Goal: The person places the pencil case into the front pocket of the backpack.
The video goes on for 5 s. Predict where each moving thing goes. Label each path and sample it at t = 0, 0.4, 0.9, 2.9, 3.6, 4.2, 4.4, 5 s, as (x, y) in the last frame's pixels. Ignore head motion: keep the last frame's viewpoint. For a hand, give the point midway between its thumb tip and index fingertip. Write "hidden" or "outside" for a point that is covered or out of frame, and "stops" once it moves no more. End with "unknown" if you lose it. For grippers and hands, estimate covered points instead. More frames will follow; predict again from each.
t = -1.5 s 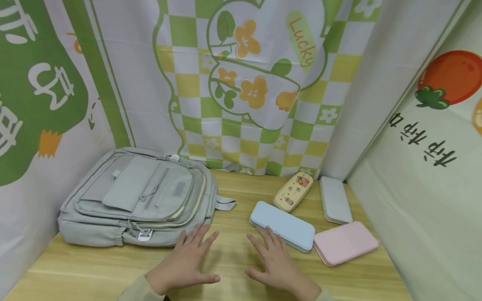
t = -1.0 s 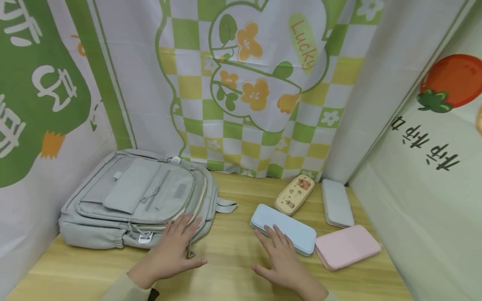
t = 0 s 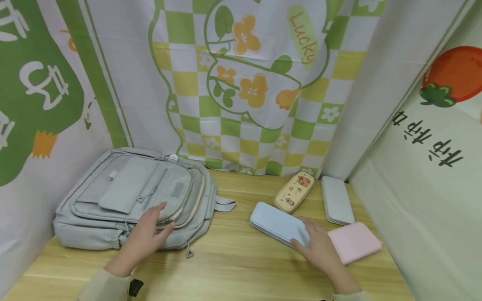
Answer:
grey backpack: (137, 197) (137, 197) (137, 198) (133, 227) (132, 233) stops
light blue pencil case: (281, 225) (281, 225) (283, 227) (276, 233) (271, 231) (276, 220) (269, 220) (236, 229)
left hand: (175, 212) (181, 217) (176, 216) (163, 247) (161, 248) (161, 242) (163, 240) (156, 233)
right hand: (298, 226) (302, 226) (306, 226) (300, 237) (300, 232) (309, 224) (303, 222) (272, 224)

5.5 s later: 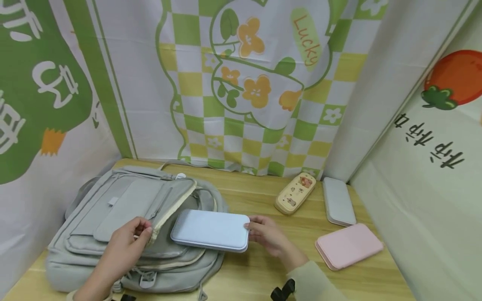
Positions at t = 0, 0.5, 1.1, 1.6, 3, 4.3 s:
light blue pencil case: (210, 230) (188, 233) (180, 228) (176, 230) (173, 238) (173, 238)
right hand: (247, 222) (226, 224) (210, 220) (197, 221) (203, 220) (310, 206)

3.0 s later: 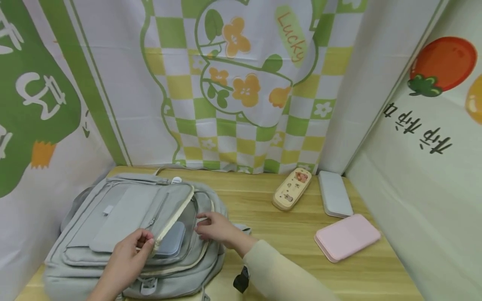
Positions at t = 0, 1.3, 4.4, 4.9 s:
right hand: (200, 222) (306, 201) (368, 232) (371, 239)

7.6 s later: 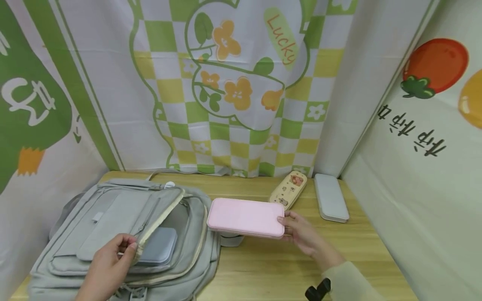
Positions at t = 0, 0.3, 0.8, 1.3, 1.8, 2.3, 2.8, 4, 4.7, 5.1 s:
pink pencil case: (246, 217) (232, 216) (207, 210) (188, 212) (182, 214) (175, 213) stops
left hand: (141, 241) (136, 239) (131, 239) (130, 238) (132, 239) (132, 240) (134, 241) (137, 242) (140, 243) (141, 243)
right hand: (280, 216) (265, 213) (242, 208) (222, 207) (211, 210) (203, 211) (194, 214) (190, 213) (241, 195) (270, 187)

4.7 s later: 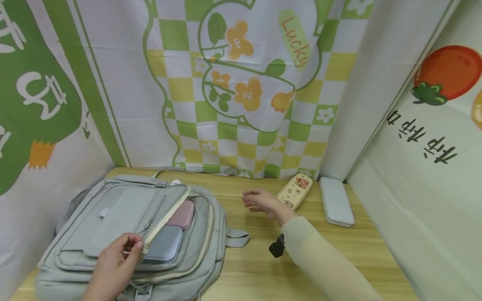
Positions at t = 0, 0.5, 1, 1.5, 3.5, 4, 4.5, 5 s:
white pencil case: (337, 201) (337, 201) (337, 201) (337, 201) (335, 198) (343, 199) (335, 195) (308, 191)
right hand: (247, 195) (276, 188) (314, 190) (344, 200) (344, 214) (360, 212) (356, 208) (335, 203)

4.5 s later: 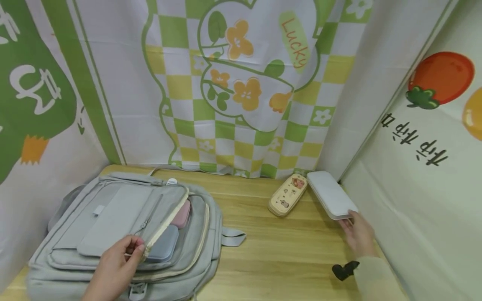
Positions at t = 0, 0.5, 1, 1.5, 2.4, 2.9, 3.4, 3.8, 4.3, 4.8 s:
white pencil case: (332, 195) (307, 190) (276, 193) (247, 203) (200, 224) (184, 232) (178, 231) (173, 232) (166, 236) (162, 236)
left hand: (150, 244) (150, 243) (149, 243) (143, 240) (132, 236) (132, 235) (132, 236) (135, 237) (139, 238) (141, 239)
right hand: (350, 208) (330, 203) (303, 203) (278, 207) (238, 220) (223, 225) (215, 224) (207, 226) (189, 230) (182, 229)

